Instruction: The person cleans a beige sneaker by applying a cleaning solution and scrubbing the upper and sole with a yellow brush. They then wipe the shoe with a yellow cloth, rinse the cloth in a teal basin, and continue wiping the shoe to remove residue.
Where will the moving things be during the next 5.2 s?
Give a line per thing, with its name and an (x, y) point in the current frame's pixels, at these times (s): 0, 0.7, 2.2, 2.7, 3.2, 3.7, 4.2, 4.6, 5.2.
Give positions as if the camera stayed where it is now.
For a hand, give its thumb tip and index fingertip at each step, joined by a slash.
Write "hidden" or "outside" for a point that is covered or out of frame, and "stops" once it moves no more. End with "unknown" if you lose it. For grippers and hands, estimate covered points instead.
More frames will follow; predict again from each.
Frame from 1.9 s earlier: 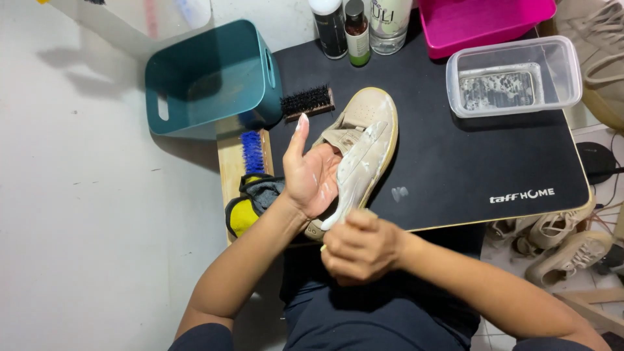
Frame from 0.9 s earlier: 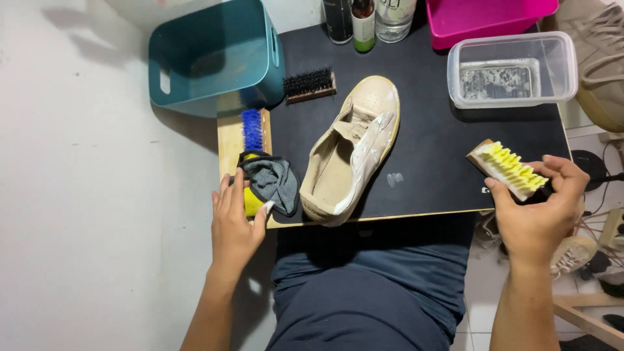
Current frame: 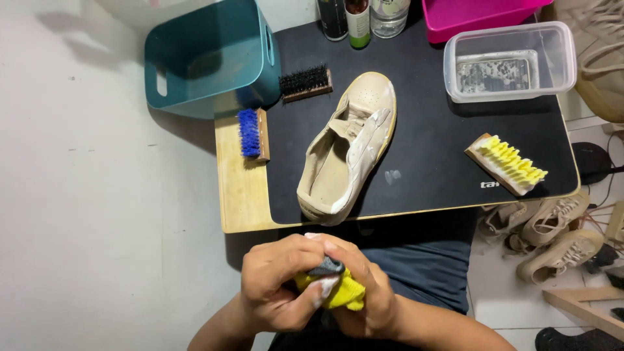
yellow and grey cloth: (331, 283) (387, 112) (395, 146) (392, 147) (391, 147) (388, 144) (388, 146) (389, 146) (377, 158)
left hand: (326, 279)/(326, 268) (388, 122)/(379, 145) (350, 150)/(349, 151) (352, 133)/(350, 148) (359, 132)/(358, 149) (351, 143)/(350, 150) (196, 57)/(194, 70) (197, 51)/(204, 57) (335, 176)/(336, 163)
right hand: (329, 297)/(330, 247) (389, 114)/(394, 90) (375, 172)/(396, 122) (372, 172)/(394, 121) (367, 171)/(391, 120) (370, 170)/(389, 121) (375, 171)/(386, 123) (374, 171)/(386, 122) (371, 169)/(379, 136)

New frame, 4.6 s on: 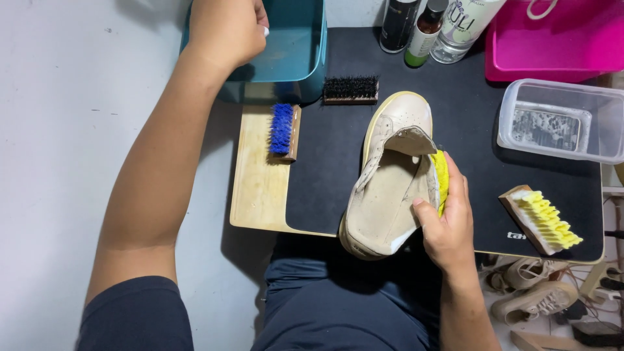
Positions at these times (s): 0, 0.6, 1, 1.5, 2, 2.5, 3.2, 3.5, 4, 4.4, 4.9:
yellow and grey cloth: (440, 179) (428, 191) (450, 194) (427, 173) (428, 164) (409, 213) (416, 220) (411, 189) (409, 196) (413, 180) (418, 171)
left hand: (253, 28)/(259, 36) (392, 205)/(391, 190) (427, 191)/(412, 157) (403, 161)/(421, 149) (387, 136)/(438, 149) (384, 135)/(431, 148) (386, 137)/(434, 151) (375, 132)/(431, 146) (369, 128)/(435, 147) (368, 126)/(429, 145) (365, 126)/(430, 144)
right hand: (421, 203)/(443, 155) (423, 203)/(434, 168) (479, 188)/(478, 157) (415, 188)/(426, 161) (420, 175)/(424, 152) (403, 219)/(407, 197) (415, 214)/(419, 200) (401, 195)/(404, 177) (406, 196)/(406, 182) (400, 190)/(397, 181) (408, 183)/(400, 176)

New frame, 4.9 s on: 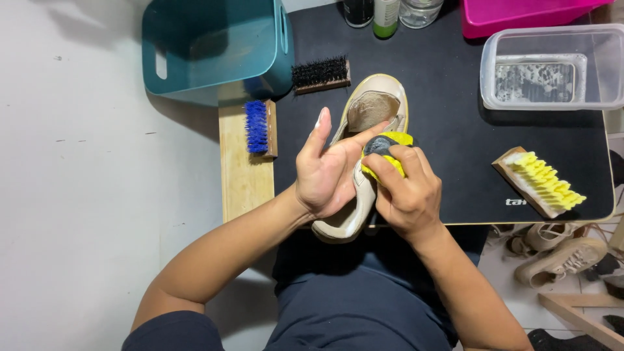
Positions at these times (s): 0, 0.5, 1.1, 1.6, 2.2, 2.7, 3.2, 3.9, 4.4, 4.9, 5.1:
beige laceless sneaker: (362, 157) (361, 155) (361, 154) (361, 154) (363, 156) (366, 160) (366, 160) (366, 162) (368, 165) (369, 165) (374, 171)
yellow and grey cloth: (385, 153) (391, 169) (381, 166) (381, 167) (394, 150) (400, 149) (399, 144) (394, 166) (391, 159) (368, 228) (317, 277)
left hand: (321, 114)/(399, 121) (320, 111)/(400, 119) (321, 112)/(397, 118) (323, 114)/(396, 117) (323, 114)/(400, 120) (324, 113)/(402, 122) (331, 113)/(405, 121) (331, 116)/(405, 123) (332, 119)/(404, 124) (329, 120)/(403, 127) (336, 121)/(412, 135)
right hand: (376, 167)/(368, 161) (385, 180)/(378, 175) (371, 176)/(365, 173) (370, 179)/(367, 171) (387, 151)/(386, 141) (395, 145)/(395, 138) (392, 136)/(401, 137) (388, 159)/(387, 155) (387, 153)/(394, 149) (355, 237)/(358, 229) (312, 291)/(312, 278)

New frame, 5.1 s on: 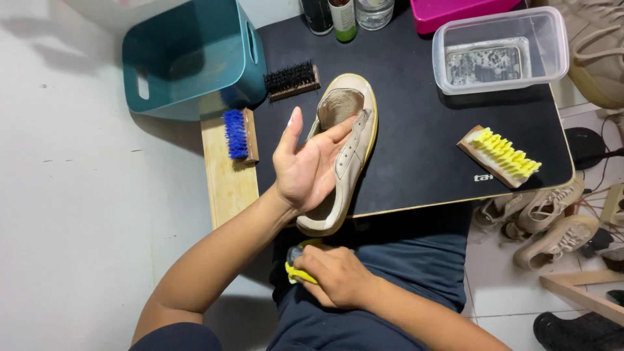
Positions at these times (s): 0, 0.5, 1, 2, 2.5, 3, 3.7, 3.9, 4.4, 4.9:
beige laceless sneaker: (338, 153) (337, 149) (323, 143) (317, 141) (316, 136) (317, 142) (334, 148) stops
yellow and grey cloth: (301, 263) (376, 222) (306, 231) (305, 147) (292, 217) (292, 142) (343, 165) (343, 176) (359, 186) (347, 278)
left hand: (297, 110)/(369, 117) (336, 227)/(328, 175) (255, 203)/(283, 220) (234, 192)/(269, 214) (231, 190)/(268, 213) (236, 198)/(271, 217) (308, 230)/(312, 228) (312, 236)/(315, 230) (316, 239)/(314, 233) (300, 234)/(305, 236)
right hand: (298, 277)/(296, 264) (396, 225)/(388, 201) (296, 252)/(293, 239) (292, 150)/(302, 144) (271, 238)/(274, 230) (282, 142)/(293, 137) (340, 161)/(347, 156) (336, 169)/(342, 161) (359, 176)/(371, 179) (345, 243)/(340, 251)

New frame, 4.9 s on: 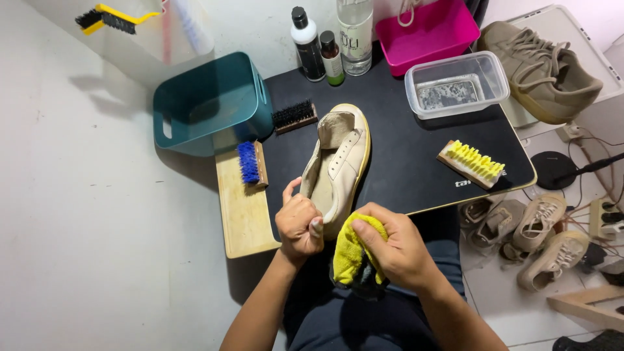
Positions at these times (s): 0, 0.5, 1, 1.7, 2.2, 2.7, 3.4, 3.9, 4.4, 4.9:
yellow and grey cloth: (359, 253) (316, 202) (194, 114) (153, 92) (180, 91) (175, 90) (167, 88) (165, 99) (173, 97) (180, 96)
left hand: (318, 216)/(319, 228) (331, 227)/(296, 180) (195, 131)/(170, 119) (120, 70)/(145, 75) (160, 71)/(152, 91) (175, 94)/(171, 92) (137, 63)/(153, 72) (146, 64)/(145, 85) (175, 89)/(164, 98) (196, 100)/(198, 97)
right hand: (354, 223)/(351, 234) (349, 232)/(345, 186) (247, 97)/(224, 98) (167, 128)/(159, 106) (198, 119)/(196, 112) (191, 85)/(198, 96) (193, 108)/(190, 104) (196, 120)/(189, 108) (200, 87)/(207, 95) (194, 84)/(204, 96)

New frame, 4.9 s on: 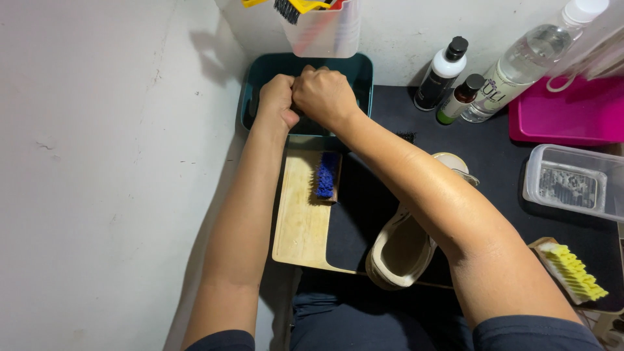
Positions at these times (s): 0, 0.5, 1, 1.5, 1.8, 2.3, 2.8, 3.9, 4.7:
beige laceless sneaker: (414, 224) (414, 224) (414, 224) (414, 224) (414, 224) (414, 224) (414, 224) (425, 219) (430, 215)
yellow and grey cloth: (300, 92) (305, 91) (315, 94) (380, 152) (380, 229) (436, 256) (526, 288) (502, 199) (463, 271)
left hand: (297, 88)/(300, 85) (308, 71)/(309, 80) (282, 81)/(280, 85) (351, 139)/(317, 126) (397, 218)/(397, 196) (437, 319)/(416, 249) (500, 247)/(493, 226) (471, 210)/(500, 206) (468, 196)/(504, 207)
right hand: (312, 79)/(317, 95) (334, 107)/(329, 81) (337, 96)/(368, 109) (440, 233)/(429, 191) (406, 231)/(401, 226) (494, 235)/(435, 215) (552, 293)/(523, 312) (493, 205)/(494, 184) (451, 292)/(438, 276)

